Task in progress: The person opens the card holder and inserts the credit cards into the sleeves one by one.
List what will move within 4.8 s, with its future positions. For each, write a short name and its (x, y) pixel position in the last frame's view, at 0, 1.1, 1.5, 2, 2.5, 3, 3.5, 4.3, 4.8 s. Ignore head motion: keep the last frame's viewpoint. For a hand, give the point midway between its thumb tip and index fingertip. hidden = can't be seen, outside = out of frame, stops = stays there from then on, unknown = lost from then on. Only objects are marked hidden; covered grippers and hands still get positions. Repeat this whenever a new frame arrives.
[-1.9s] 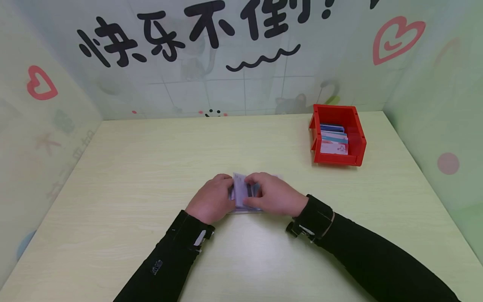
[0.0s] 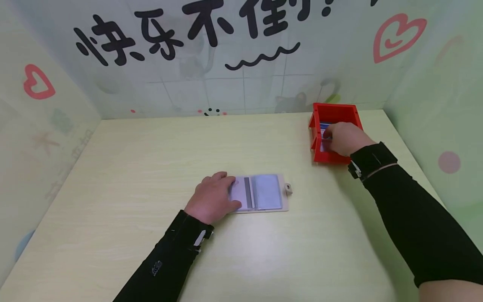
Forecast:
pale pink patterned credit card: (324, 146) (324, 145) (324, 146) (325, 145) (325, 144) (328, 140) (334, 122) (264, 184) (261, 191)
right hand: (322, 148) (323, 149) (322, 148) (322, 147) (323, 147) (325, 140) (329, 116) (261, 170) (258, 178)

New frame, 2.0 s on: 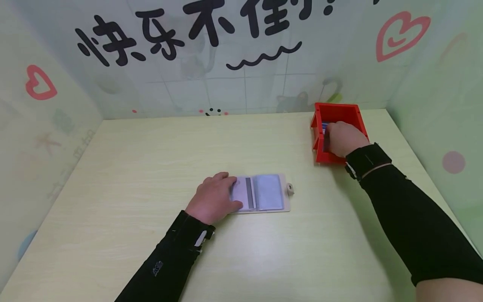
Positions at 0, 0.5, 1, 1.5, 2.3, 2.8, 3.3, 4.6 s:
pale pink patterned credit card: (327, 145) (327, 144) (330, 140) (336, 122) (265, 185) (262, 191) (264, 192) (246, 193)
right hand: (324, 147) (325, 147) (327, 140) (331, 116) (262, 170) (259, 178) (259, 179) (249, 183)

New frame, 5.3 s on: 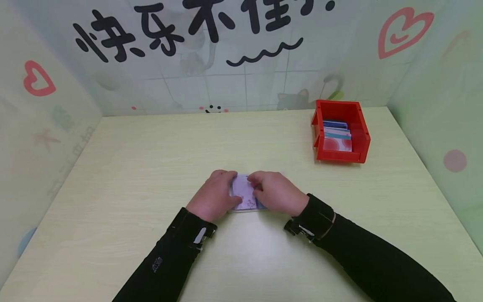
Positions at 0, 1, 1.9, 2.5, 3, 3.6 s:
beige card holder with clear sleeves: (251, 196) (255, 190) (263, 188) (264, 190) (261, 189) (259, 185)
left hand: (236, 185) (233, 172) (258, 190) stops
right hand: (246, 185) (273, 186) (271, 181) (264, 186) (265, 195) (266, 193)

